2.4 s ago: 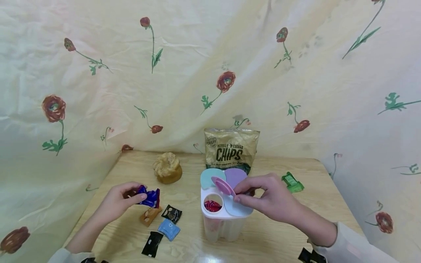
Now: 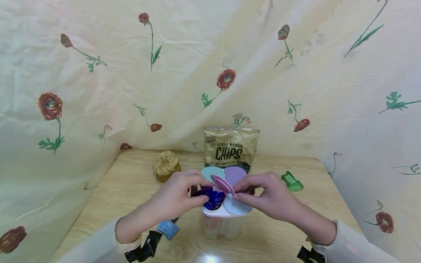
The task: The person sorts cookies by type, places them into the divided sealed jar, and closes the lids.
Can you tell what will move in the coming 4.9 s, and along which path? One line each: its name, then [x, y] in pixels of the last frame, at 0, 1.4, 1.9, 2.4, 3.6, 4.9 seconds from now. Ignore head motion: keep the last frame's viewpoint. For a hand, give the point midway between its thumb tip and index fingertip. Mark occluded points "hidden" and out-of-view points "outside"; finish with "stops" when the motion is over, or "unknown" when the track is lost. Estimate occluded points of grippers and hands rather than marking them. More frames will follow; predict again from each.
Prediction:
left hand: [217, 194] [223, 201] [220, 200] [223, 201] [221, 201] [223, 179]

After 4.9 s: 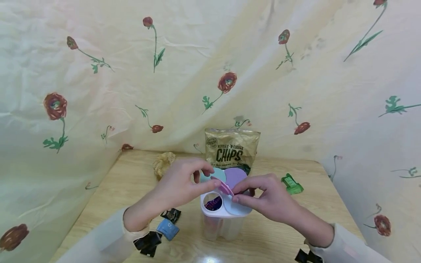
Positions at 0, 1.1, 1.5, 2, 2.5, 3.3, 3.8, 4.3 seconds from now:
left hand: [223, 179] [219, 188] [214, 194] [211, 202] [212, 185] [214, 183] stops
right hand: [240, 198] [247, 189] stops

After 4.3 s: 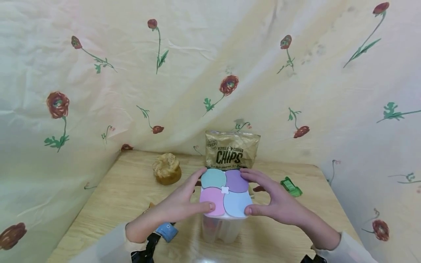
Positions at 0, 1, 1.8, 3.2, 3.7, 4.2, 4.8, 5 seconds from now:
clear divided jar with pastel flip lids: [224, 205] [224, 203] [224, 203] [225, 201] [224, 198] [228, 197] stops
left hand: [216, 184] [213, 178] [193, 209] [199, 209] [195, 193] [203, 179] [205, 174] [208, 180]
right hand: [250, 192] [250, 191] [257, 171] [260, 179] [264, 192] [266, 205] [260, 210] [258, 202]

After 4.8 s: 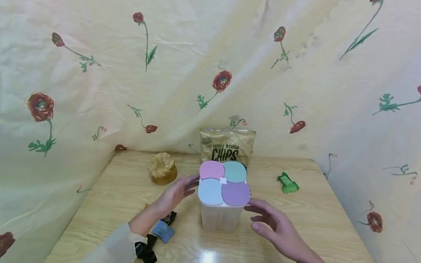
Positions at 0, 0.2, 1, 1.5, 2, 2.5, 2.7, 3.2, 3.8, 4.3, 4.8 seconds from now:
left hand: [200, 174] [203, 180] [210, 191] [211, 191] [207, 186] [209, 194] [212, 197] [213, 198] [212, 199] [215, 191] [212, 187]
right hand: [256, 209] [254, 201] [255, 186] [245, 177] [240, 179] [240, 181] [240, 182] [239, 184] [239, 187] [238, 187] [239, 192]

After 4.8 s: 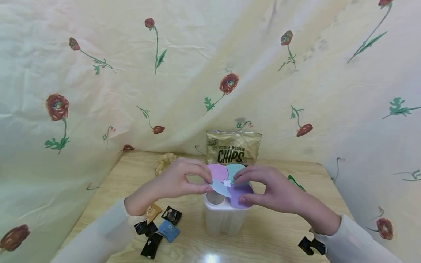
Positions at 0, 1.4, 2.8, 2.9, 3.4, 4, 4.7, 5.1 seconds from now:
orange cookie packet: [153, 213] [153, 213] [151, 214] [151, 214] [152, 215] [150, 216] [152, 201] [164, 187]
left hand: [218, 188] [200, 176] [157, 211] [158, 212] [159, 212] [155, 212] [158, 197] [168, 185]

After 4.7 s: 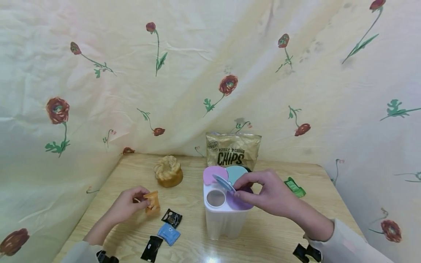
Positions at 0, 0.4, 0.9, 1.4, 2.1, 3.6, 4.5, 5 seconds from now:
orange cookie packet: [152, 203] [164, 189] [186, 179] [209, 180] [215, 187] [220, 198] hidden hidden
left hand: [158, 199] [169, 187] [188, 178] [210, 180] [218, 188] [222, 198] [226, 205] [207, 199]

